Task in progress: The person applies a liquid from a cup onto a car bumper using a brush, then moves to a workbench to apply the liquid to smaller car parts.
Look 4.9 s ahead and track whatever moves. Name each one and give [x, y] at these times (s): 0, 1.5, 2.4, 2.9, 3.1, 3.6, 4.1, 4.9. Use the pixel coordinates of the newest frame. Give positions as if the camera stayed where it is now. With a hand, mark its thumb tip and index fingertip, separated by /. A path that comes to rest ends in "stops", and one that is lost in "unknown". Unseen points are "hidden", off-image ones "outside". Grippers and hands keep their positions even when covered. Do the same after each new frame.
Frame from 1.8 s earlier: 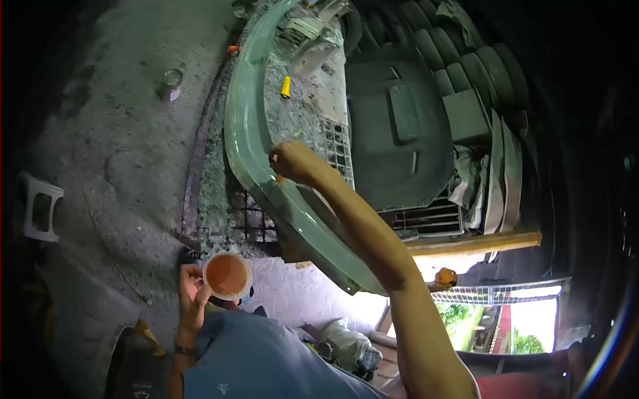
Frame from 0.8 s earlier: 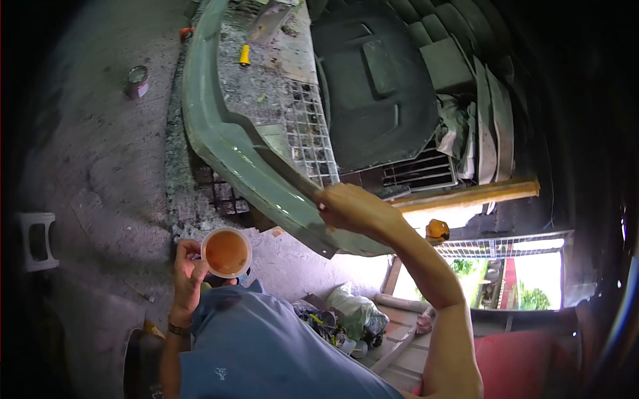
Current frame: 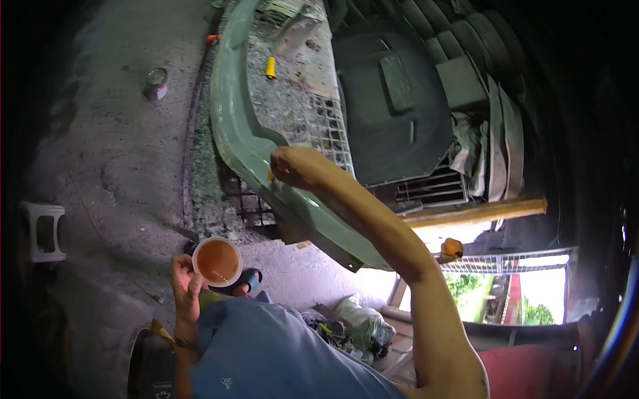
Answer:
translucent plastic cup of amber liquid: [217, 262] [210, 267] [272, 261] [275, 267] [254, 263] [215, 250] [210, 241] [263, 257]
small paintbrush with orange bristles: [274, 172] [261, 160] [383, 256] [365, 246] [326, 220] [266, 169] [252, 156] [387, 244]
left hand: [199, 273]/[192, 259] [192, 279]/[185, 266] [252, 267]/[245, 253] [256, 273]/[247, 259] [234, 270]/[226, 256] [194, 259]/[188, 246] [190, 248]/[184, 239] [244, 262]/[236, 249]
right hand: [279, 175]/[280, 170] [253, 156]/[258, 157] [389, 268]/[389, 261] [363, 243]/[366, 244] [318, 217]/[319, 214] [259, 162]/[261, 164] [255, 152]/[260, 152] [391, 248]/[388, 245]

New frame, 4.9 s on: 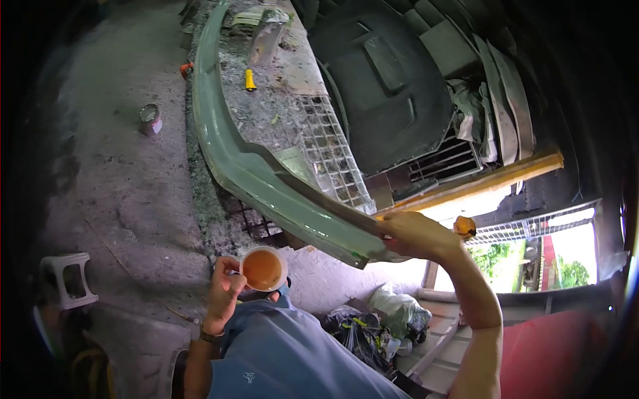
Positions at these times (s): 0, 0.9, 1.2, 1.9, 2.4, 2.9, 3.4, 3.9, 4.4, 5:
translucent plastic cup of amber liquid: [263, 269] [205, 243] [227, 220] [221, 210] [218, 233] [230, 242] [242, 250] [182, 225] [151, 180] [162, 167]
small paintbrush with orange bristles: [384, 237] [229, 140] [243, 198] [275, 178] [301, 208] [368, 250] [343, 224] [233, 160] [209, 138] [257, 185]
left hand: [244, 278]/[237, 265] [187, 255]/[182, 249] [210, 232]/[199, 221] [209, 224]/[193, 214] [206, 245]/[193, 235] [216, 254]/[203, 243] [227, 263]/[212, 253] [164, 233]/[160, 229] [133, 185]/[133, 185] [142, 172]/[143, 169]
right hand: [389, 241]/[386, 238] [228, 135]/[228, 131] [260, 201]/[262, 195] [280, 173]/[280, 178] [303, 202]/[304, 204] [371, 242]/[373, 239] [346, 229]/[345, 225] [234, 160]/[234, 160] [208, 139]/[212, 137] [260, 184]/[262, 181]

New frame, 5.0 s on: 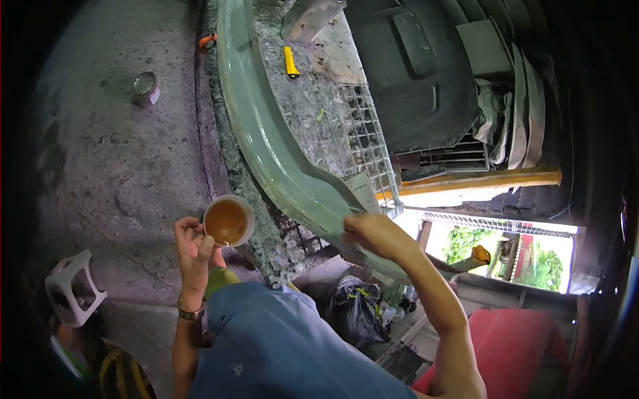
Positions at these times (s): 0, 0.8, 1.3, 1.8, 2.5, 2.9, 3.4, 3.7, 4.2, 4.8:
translucent plastic cup of amber liquid: [229, 220] [211, 220] [204, 225] [237, 213] [288, 218] [274, 159] [231, 144] [229, 138] [223, 137] [221, 136]
small paintbrush with orange bristles: [346, 234] [333, 216] [282, 160] [361, 213] [318, 231] [349, 206] [327, 191] [318, 179] [316, 181] [346, 211]
left hand: [208, 238]/[193, 218] [193, 237]/[181, 220] [187, 242]/[177, 227] [216, 226]/[202, 205] [271, 225]/[256, 200] [256, 152]/[255, 129] [214, 130]/[214, 116] [212, 124]/[215, 109] [206, 121]/[208, 111] [203, 120]/[207, 109]
right hand: [351, 235]/[351, 230] [335, 213]/[336, 210] [279, 158]/[282, 157] [365, 235]/[363, 225] [324, 234]/[320, 229] [352, 221]/[355, 213] [309, 197]/[325, 193] [310, 194]/[320, 186] [301, 189]/[311, 183] [330, 217]/[345, 212]

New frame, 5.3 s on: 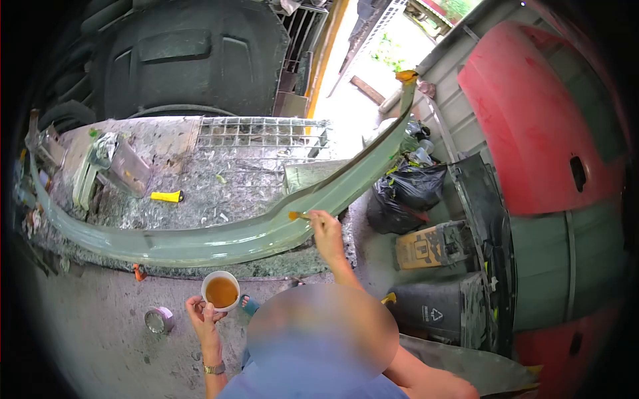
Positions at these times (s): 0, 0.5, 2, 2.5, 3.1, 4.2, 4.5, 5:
translucent plastic cup of amber liquid: [221, 291] [231, 281] [200, 295] [108, 346] [52, 312] hidden hidden hidden
small paintbrush with orange bristles: [305, 217] [287, 232] [284, 228] [109, 225] [42, 219] hidden hidden hidden
left hand: [208, 303]/[200, 297] [216, 296]/[209, 289] [188, 310]/[179, 302] [108, 361]/[105, 353] unknown
right hand: [314, 217]/[312, 214] [285, 245]/[286, 235] [294, 238]/[291, 229] [118, 232]/[113, 225] [45, 214]/[45, 215] unknown

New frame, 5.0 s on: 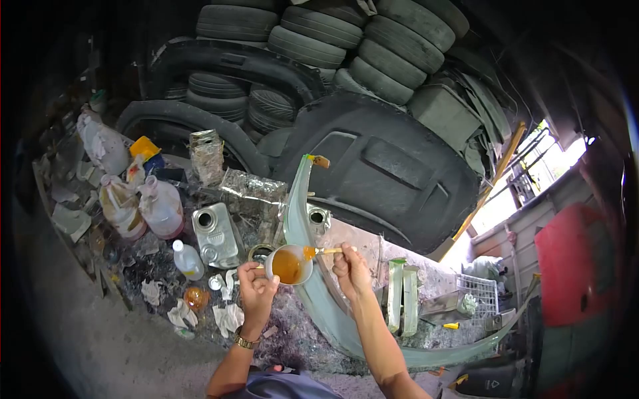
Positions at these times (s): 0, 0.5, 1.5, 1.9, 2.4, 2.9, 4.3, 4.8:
translucent plastic cup of amber liquid: [290, 265] [283, 275] [273, 283] [274, 286] [272, 283] [270, 282] [280, 258] [278, 285]
small paintbrush with orange bristles: [326, 250] [290, 188] [286, 213] [293, 141] [284, 188] [294, 216] [292, 258] [285, 216]
left hand: [276, 279]/[258, 265] [269, 284]/[258, 267] [260, 291]/[254, 277] [261, 293]/[254, 279] [259, 288]/[254, 277] [257, 288]/[252, 276] [274, 271]/[260, 252] [272, 294]/[260, 278]
right hand: [346, 245]/[340, 247] [293, 206]/[290, 199] [283, 229]/[282, 221] [294, 137]/[298, 137] [287, 187]/[290, 187] [297, 242]/[289, 230] [300, 260]/[299, 256] [287, 221]/[289, 215]

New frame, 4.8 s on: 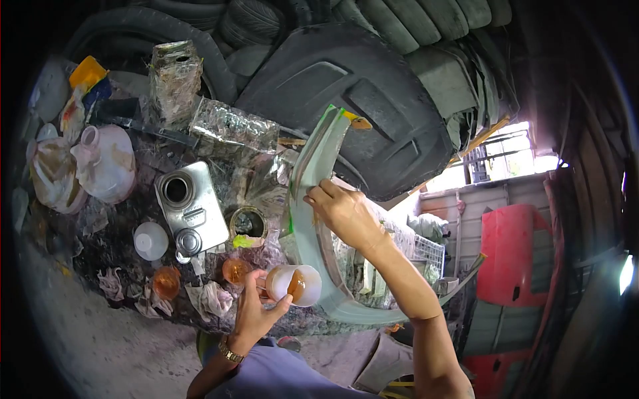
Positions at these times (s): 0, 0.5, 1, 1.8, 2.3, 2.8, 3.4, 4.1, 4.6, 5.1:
translucent plastic cup of amber liquid: [294, 285] [287, 294] [283, 300] [273, 301] [268, 299] [266, 303] [268, 299] [265, 293] [263, 290] [270, 260]
small paintbrush with orange bristles: [310, 199] [322, 245] [317, 194] [320, 154] [313, 258] [309, 182] [292, 193] [285, 193] [296, 159] [300, 253]
left hand: [290, 299]/[266, 273] [283, 308]/[261, 282] [279, 312]/[258, 288] [270, 314]/[248, 290] [264, 312]/[241, 285] [263, 316]/[240, 291] [264, 313]/[243, 287] [260, 308]/[240, 284] [259, 304]/[238, 279] [264, 277]/[240, 249]
right hand: [314, 207]/[317, 199] [322, 261]/[324, 253] [324, 227]/[318, 213] [323, 150]/[331, 153] [318, 274]/[314, 264] [318, 208]/[312, 193] [294, 180]/[303, 188] [273, 169]/[281, 170] [294, 136]/[297, 136] [329, 270]/[323, 258]

